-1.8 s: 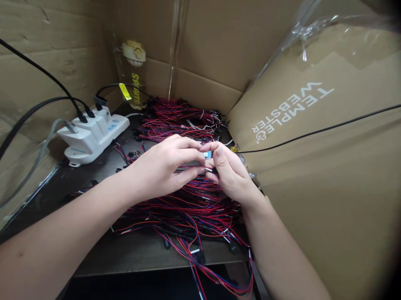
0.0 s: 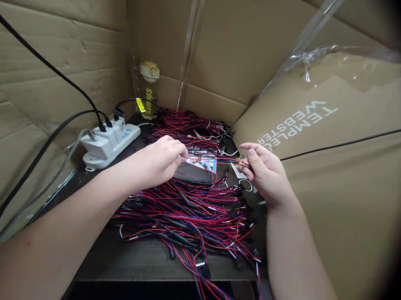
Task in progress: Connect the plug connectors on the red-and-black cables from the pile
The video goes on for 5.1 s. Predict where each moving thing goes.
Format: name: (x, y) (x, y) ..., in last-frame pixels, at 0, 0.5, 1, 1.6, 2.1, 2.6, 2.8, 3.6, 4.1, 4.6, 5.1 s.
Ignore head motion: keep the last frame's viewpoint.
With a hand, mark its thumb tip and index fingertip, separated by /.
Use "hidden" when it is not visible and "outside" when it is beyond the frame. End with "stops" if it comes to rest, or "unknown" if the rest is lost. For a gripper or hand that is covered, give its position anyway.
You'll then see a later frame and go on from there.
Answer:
red-and-black cable with plug connectors: (210, 160) (222, 159) (230, 163) (207, 167) (206, 165) (198, 158) (196, 159) (199, 165) (197, 163) (204, 164) (205, 161)
left hand: (183, 157)/(184, 162) (187, 157)/(189, 161) (194, 170)/(202, 172) (189, 163)/(195, 164) (189, 159)/(195, 162) (175, 145)/(181, 148) (181, 150)/(188, 154) (193, 151)/(194, 125) (201, 148)/(202, 139) (206, 157)/(214, 154) (202, 160)/(215, 160)
right hand: (247, 146)/(241, 147) (285, 145)/(276, 142) unknown

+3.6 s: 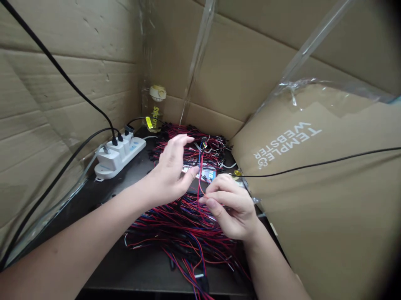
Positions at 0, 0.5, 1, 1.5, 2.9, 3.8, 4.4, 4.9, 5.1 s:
red-and-black cable with plug connectors: (200, 179) (198, 178) (204, 178) (205, 175) (210, 179) (215, 182) (214, 190) (209, 190) (209, 184)
left hand: (195, 166)/(196, 144) (201, 165)/(202, 157) (206, 172)/(213, 170) (203, 174)/(214, 175) (209, 179)/(212, 184) (208, 180)/(213, 182) (214, 184)/(209, 186) (212, 183)/(204, 202) (206, 175)/(202, 196)
right hand: (207, 200)/(201, 205) (197, 198)/(204, 201) (204, 190)/(203, 190) (210, 187)/(210, 188) (203, 182)/(209, 186) (205, 183)/(205, 181) (206, 187)/(211, 189) (207, 191)/(213, 192) (219, 192)/(222, 194)

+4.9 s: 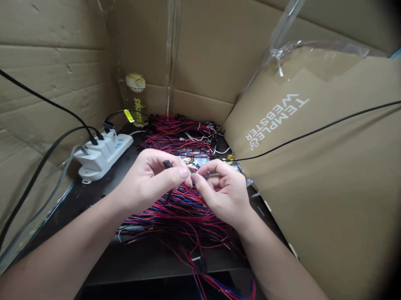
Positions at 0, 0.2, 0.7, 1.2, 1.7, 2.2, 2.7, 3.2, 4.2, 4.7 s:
red-and-black cable with plug connectors: (191, 177) (190, 170) (196, 171) (194, 175) (195, 184) (196, 183) (199, 185) (197, 184) (201, 182) (195, 182)
left hand: (190, 169)/(185, 189) (184, 162)/(181, 183) (186, 163)/(186, 178) (187, 172)/(186, 186) (191, 181)/(189, 196) (196, 179)/(190, 194) (190, 184)/(199, 187) (191, 179)/(193, 185) (199, 178)/(204, 181) (195, 172)/(195, 174)
right hand: (191, 177)/(198, 178) (201, 177)/(205, 179) (211, 176)/(215, 179) (203, 182)/(205, 182) (195, 185)/(198, 187) (198, 188)/(203, 193) (194, 185)/(203, 189) (191, 183)/(200, 190) (202, 177)/(206, 186) (195, 181)/(202, 190)

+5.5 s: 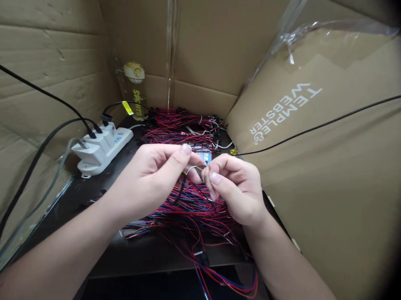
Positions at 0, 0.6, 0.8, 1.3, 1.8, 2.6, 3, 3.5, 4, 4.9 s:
red-and-black cable with plug connectors: (197, 173) (192, 207) (192, 207) (194, 196) (198, 195) (205, 187) (201, 182) (205, 180) (211, 195) (203, 175)
left hand: (199, 149)/(205, 168) (205, 190)/(201, 201) (202, 192)/(197, 200) (207, 191)/(191, 198) (206, 187)/(202, 197) (206, 166)/(217, 187) (192, 172)/(196, 170) (199, 179)/(201, 179) (213, 192)/(217, 202) (209, 172)/(199, 187)
right hand: (206, 174)/(211, 184) (203, 192)/(205, 197) (204, 194)/(208, 196) (206, 193)/(212, 197) (211, 185)/(216, 191) (221, 178)/(224, 182) (214, 177)/(220, 182) (213, 179)/(222, 186) (214, 191)/(219, 190) (211, 176)/(213, 183)

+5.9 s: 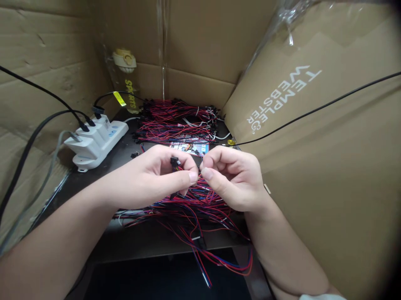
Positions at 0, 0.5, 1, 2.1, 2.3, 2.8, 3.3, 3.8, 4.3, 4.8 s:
red-and-black cable with plug connectors: (198, 175) (198, 172) (193, 176) (192, 167) (192, 166) (192, 164) (192, 160) (175, 164) (207, 125) (186, 102)
left hand: (201, 186)/(187, 189) (199, 169)/(185, 184) (194, 173)/(179, 184) (189, 165)/(182, 176) (190, 164)/(181, 174) (188, 161)/(184, 170) (191, 159)/(188, 165) (181, 136)/(193, 144) (195, 179)/(205, 142) (159, 135)/(151, 147)
right hand: (196, 177)/(205, 176) (195, 176)/(205, 175) (190, 183)/(195, 180) (195, 171)/(198, 171) (196, 170)/(199, 172) (196, 166)/(196, 168) (191, 171)/(192, 152) (177, 161)/(180, 141) (201, 38)/(210, 63) unknown

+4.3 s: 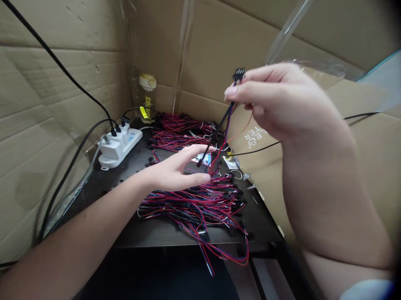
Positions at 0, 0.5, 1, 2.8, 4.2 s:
red-and-black cable with plug connectors: (224, 142) (204, 122) (187, 137) (197, 146) (189, 148)
left hand: (211, 177)/(216, 153) (181, 145)/(173, 153) (153, 134)/(151, 136) (171, 145)/(173, 145) (170, 156)/(169, 149)

